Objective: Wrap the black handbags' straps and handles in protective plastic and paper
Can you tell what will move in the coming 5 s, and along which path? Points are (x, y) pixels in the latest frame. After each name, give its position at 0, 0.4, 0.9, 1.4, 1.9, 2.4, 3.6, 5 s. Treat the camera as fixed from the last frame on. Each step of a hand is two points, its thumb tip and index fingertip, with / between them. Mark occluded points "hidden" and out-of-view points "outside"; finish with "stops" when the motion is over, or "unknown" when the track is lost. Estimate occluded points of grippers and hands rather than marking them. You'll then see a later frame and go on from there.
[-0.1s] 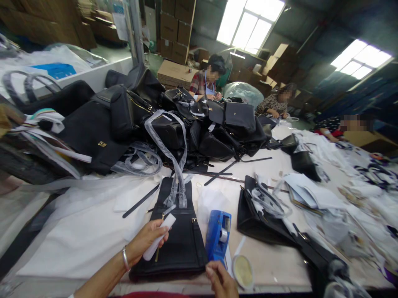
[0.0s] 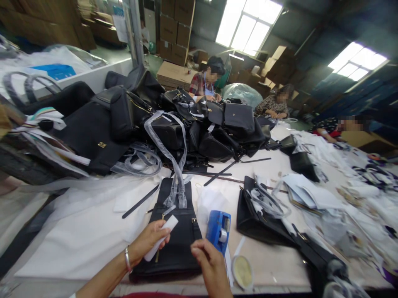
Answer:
white paper wrap: (162, 236) (160, 234) (159, 235) (152, 239) (157, 237) (164, 233) (161, 239) (160, 235)
left hand: (172, 228)/(171, 232) (170, 227)/(170, 230) (168, 227)/(167, 230) (155, 227)/(159, 231) (164, 227)/(166, 229) (168, 233)/(169, 234) (161, 242)/(163, 250) (165, 241)/(162, 249)
right hand: (196, 249)/(193, 254) (174, 226)/(169, 229) (174, 224)/(177, 217) (161, 221)/(162, 217) (174, 219)/(172, 223) (169, 221)/(170, 227) (159, 245)/(162, 247) (225, 277)/(222, 287)

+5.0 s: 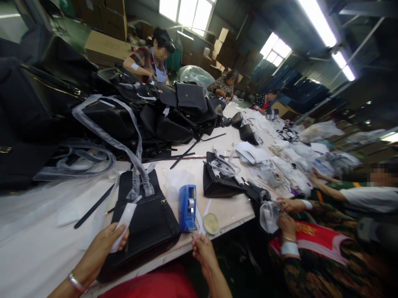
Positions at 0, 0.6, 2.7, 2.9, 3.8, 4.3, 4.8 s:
black handbag with plastic-wrapped handles: (143, 222) (143, 222) (144, 203) (137, 215) stops
white paper wrap: (123, 225) (130, 225) hidden (114, 234) stops
white paper sheet: (180, 180) (180, 180) (178, 179) (179, 179) (182, 181) (183, 176) (175, 188)
left hand: (127, 226)/(126, 235) (123, 229)/(121, 233) (144, 188)/(144, 189) (173, 178)/(175, 174) (176, 178)/(177, 178) (172, 183)/(176, 181) (166, 170)/(167, 173)
right hand: (193, 232)/(193, 240) (149, 234)/(145, 237) (188, 169)/(188, 169) (187, 170)/(186, 172) (187, 168)/(187, 172) (191, 163)/(192, 165) (175, 168)/(175, 170)

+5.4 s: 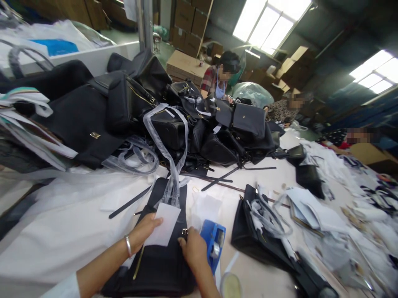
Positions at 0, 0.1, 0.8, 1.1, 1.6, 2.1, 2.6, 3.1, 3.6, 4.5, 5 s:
white paper sheet: (162, 225) (163, 227) (195, 253) (198, 253) (200, 255) (199, 250) (205, 244) (209, 245) (212, 250) (203, 260) (204, 262)
left hand: (168, 219)/(170, 219) (169, 222)/(172, 221) (198, 250)/(204, 239) (204, 247)/(207, 237) (204, 241)/(208, 238) (204, 241)/(208, 241) (211, 253)/(211, 243) (206, 252)/(210, 239) (201, 259)/(211, 254) (214, 255)/(211, 255) (216, 256)/(212, 258)
right hand: (185, 236)/(187, 234) (186, 237)/(188, 234) (204, 237)/(208, 229) (205, 236)/(204, 234) (210, 245)/(202, 236) (208, 245)/(201, 237) (210, 240)/(211, 248) (211, 243)/(211, 243) (221, 253)/(214, 246) (219, 284)/(217, 293) outside

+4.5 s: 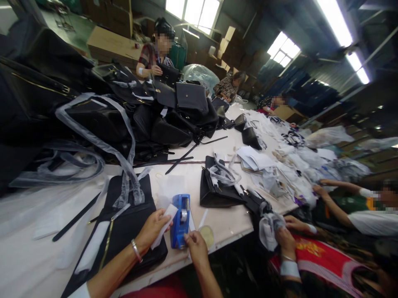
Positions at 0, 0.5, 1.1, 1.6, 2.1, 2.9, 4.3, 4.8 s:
white paper sheet: (165, 224) (164, 224) (162, 225) (163, 228) (159, 231) stops
left hand: (173, 215)/(172, 218) (173, 215)/(173, 219) (170, 215)/(171, 219) (171, 217)/(171, 224) (168, 217)/(172, 223) (168, 215)/(170, 217) (165, 226)/(165, 231) (166, 227)/(163, 233)
right hand: (186, 236)/(187, 243) (186, 251)/(187, 259) (186, 250)/(187, 258) (189, 236)/(184, 241) (173, 218)/(175, 210) (169, 214)/(167, 210) (176, 248)/(179, 232) (189, 245)/(187, 249)

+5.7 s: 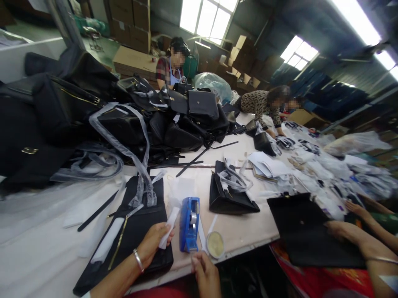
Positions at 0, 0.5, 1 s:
right hand: (191, 258)/(190, 262) (176, 231)/(172, 234) (178, 228)/(178, 213)

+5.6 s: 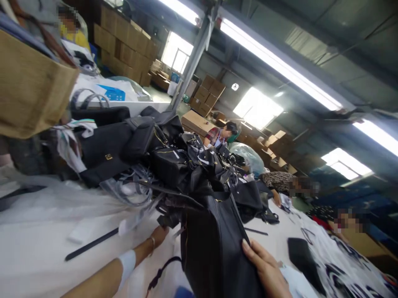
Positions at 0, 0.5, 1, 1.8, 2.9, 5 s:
black handbag with gold zipper: (215, 248) (158, 271) (101, 293) (112, 274) stops
black coiled strap: hidden hidden (121, 242) (143, 241) (153, 241) (157, 237)

